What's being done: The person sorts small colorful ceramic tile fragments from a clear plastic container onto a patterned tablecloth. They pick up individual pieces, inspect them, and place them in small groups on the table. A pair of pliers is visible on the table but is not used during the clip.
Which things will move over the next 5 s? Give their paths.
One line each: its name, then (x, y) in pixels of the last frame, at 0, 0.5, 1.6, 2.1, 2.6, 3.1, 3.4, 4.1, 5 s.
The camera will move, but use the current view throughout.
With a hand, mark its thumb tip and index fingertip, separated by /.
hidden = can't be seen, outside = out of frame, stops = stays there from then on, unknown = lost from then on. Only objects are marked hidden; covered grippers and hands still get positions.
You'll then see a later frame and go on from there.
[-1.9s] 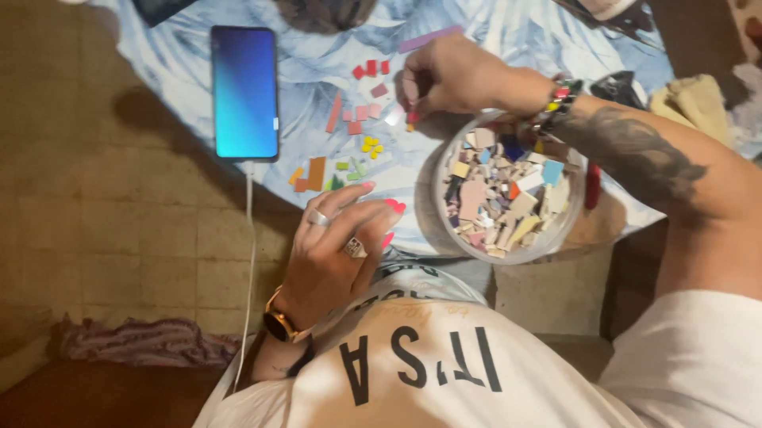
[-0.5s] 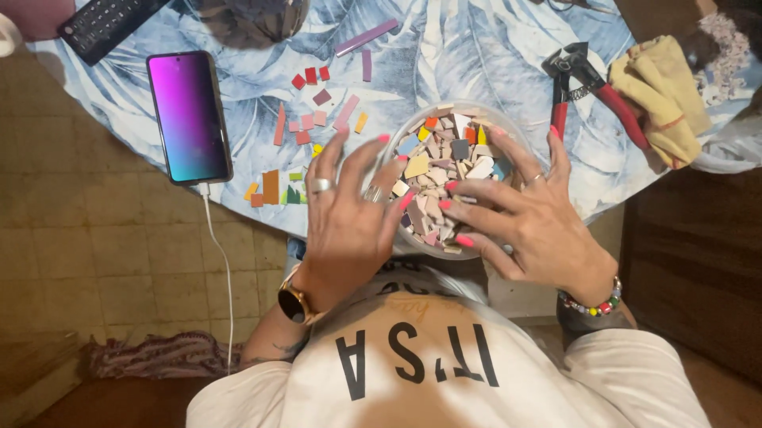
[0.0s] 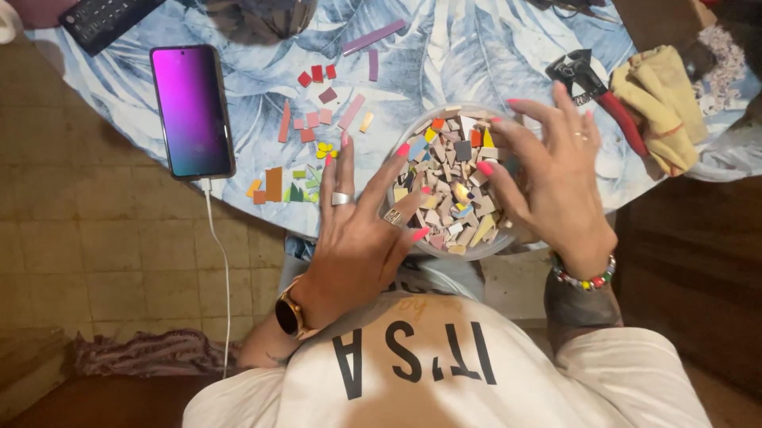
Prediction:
long yellow tile shard: hidden hidden hidden hidden (488, 188) (479, 190) (476, 187) (489, 147) (489, 147)
left hand: (414, 234)/(427, 213) (442, 202)/(450, 127) (447, 178)/(465, 142) (459, 187)/(472, 155) (448, 180)/(441, 160) (386, 173)/(422, 135) (406, 181)/(409, 154) (455, 226)/(447, 177) (439, 171)/(443, 148)
right hand: (489, 167)/(495, 121) (470, 207)/(467, 167) (477, 209)/(446, 189) (487, 182)/(469, 163) (503, 184)/(496, 173) (474, 166)/(467, 147) (480, 182)/(456, 163) (523, 173)/(512, 139) (511, 159)/(504, 137)

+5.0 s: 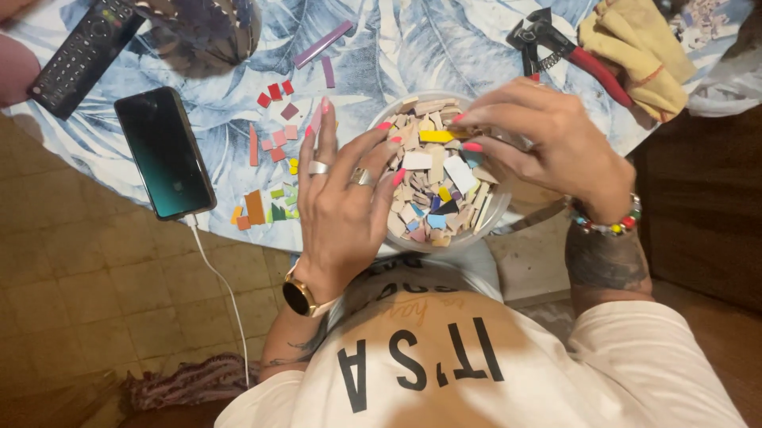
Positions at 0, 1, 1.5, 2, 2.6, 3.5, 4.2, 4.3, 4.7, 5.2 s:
left hand: (394, 171)/(394, 147) (405, 196)/(390, 147) (439, 228)/(430, 172) (347, 189)/(343, 159) (346, 205)/(355, 167) (370, 188)/(353, 156) (404, 187)/(365, 141) (406, 183)/(367, 141) (396, 193)/(367, 143) (388, 191)/(356, 156)
right hand: (469, 144)/(456, 123) (479, 208)/(491, 205) (478, 162)/(478, 134) (405, 174)/(388, 151) (428, 200)/(409, 165) (390, 164)/(378, 147) (428, 116)/(414, 99) (433, 116)/(413, 103) (421, 147)/(397, 137) (432, 128)/(411, 127)

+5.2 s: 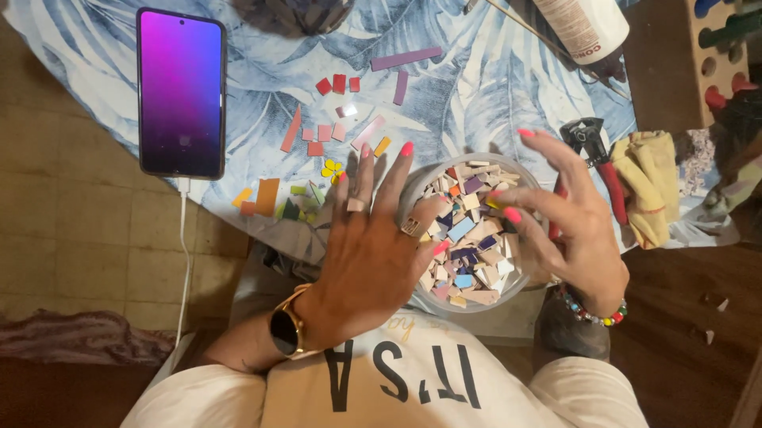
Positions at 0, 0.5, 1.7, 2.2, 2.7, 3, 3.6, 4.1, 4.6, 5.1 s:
small red rectangular tile: hidden hidden hidden hidden hidden hidden hidden hidden (469, 187) (359, 93)
left hand: (442, 243)/(436, 203) (465, 239)/(467, 182) (475, 341)/(479, 332) (458, 230)/(439, 222) (461, 241)/(472, 204) (475, 242)/(457, 237) (461, 257)/(440, 241) (444, 296)/(440, 260) (448, 356)/(426, 343) (391, 302)/(409, 292)
right hand: (517, 206)/(496, 195) (491, 200)/(479, 183) (529, 71)/(537, 56) (510, 206)/(505, 186) (505, 219)/(484, 200) (514, 230)/(489, 222) (464, 199)/(468, 175) (455, 205)/(461, 187) (468, 191)/(490, 180) (363, 87)/(359, 86)

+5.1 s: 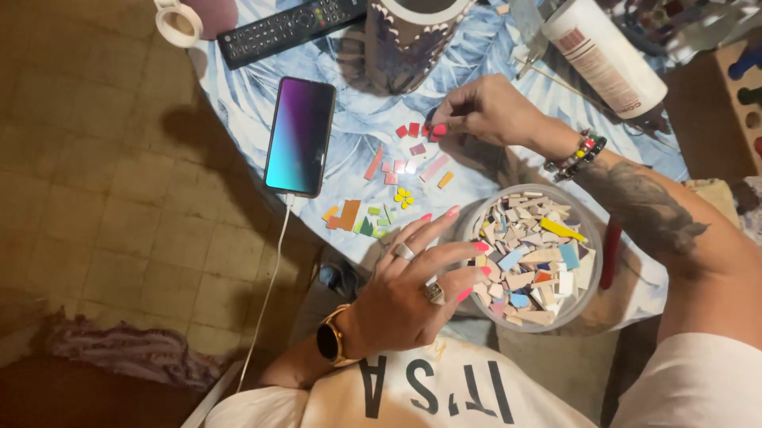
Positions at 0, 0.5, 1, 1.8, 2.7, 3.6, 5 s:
left hand: (464, 282)/(481, 274) (453, 280)/(462, 278) (378, 231)/(406, 228) (527, 236)/(527, 219) (458, 273)/(475, 253) (453, 277)/(465, 255) (503, 271)/(480, 279)
right hand: (437, 130)/(434, 129) (488, 79)/(484, 71) (523, 168)/(507, 142) (594, 301)/(608, 283) (528, 242)/(519, 227) (489, 293)/(477, 266) (523, 311)/(499, 282)

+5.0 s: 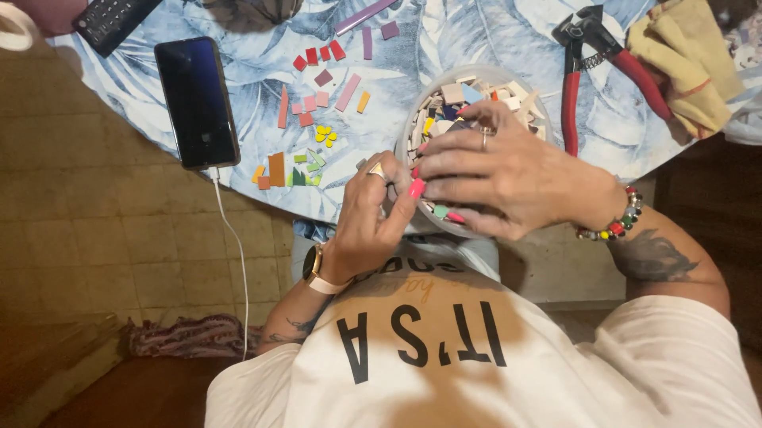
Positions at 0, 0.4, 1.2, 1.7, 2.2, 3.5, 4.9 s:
left hand: (414, 182)/(396, 198) (408, 182)/(393, 199) (385, 179)/(374, 194) (381, 181)/(363, 200) (372, 178)/(373, 196) (375, 188)/(377, 191) (367, 186)/(369, 188)
right hand: (453, 217)/(427, 194) (469, 186)/(455, 172) (433, 188)/(424, 166) (461, 156)/(447, 138) (511, 123)/(487, 99) (434, 195)/(414, 173) (431, 180)/(421, 160)

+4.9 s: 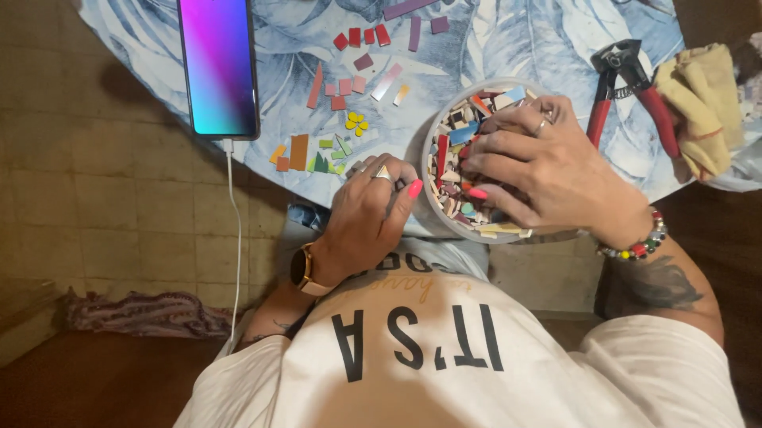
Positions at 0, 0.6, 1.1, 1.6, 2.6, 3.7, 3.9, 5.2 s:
long red tile sliver: (442, 156) (439, 162) (385, 60) (329, 13) (342, 22) stops
left hand: (412, 184)/(408, 185) (409, 202)/(402, 205) (364, 206)/(364, 203) (320, 200)/(324, 205) (451, 171)/(462, 137) (456, 210)/(454, 182) (447, 194)/(442, 153) (460, 149)/(451, 150)
right hand: (478, 187)/(466, 165) (447, 167)/(450, 145) (412, 33)/(414, 38) (361, 8)/(353, 15) (608, 176)/(605, 177) (490, 174)/(471, 148) (500, 194)/(481, 169) (584, 163)/(577, 158)

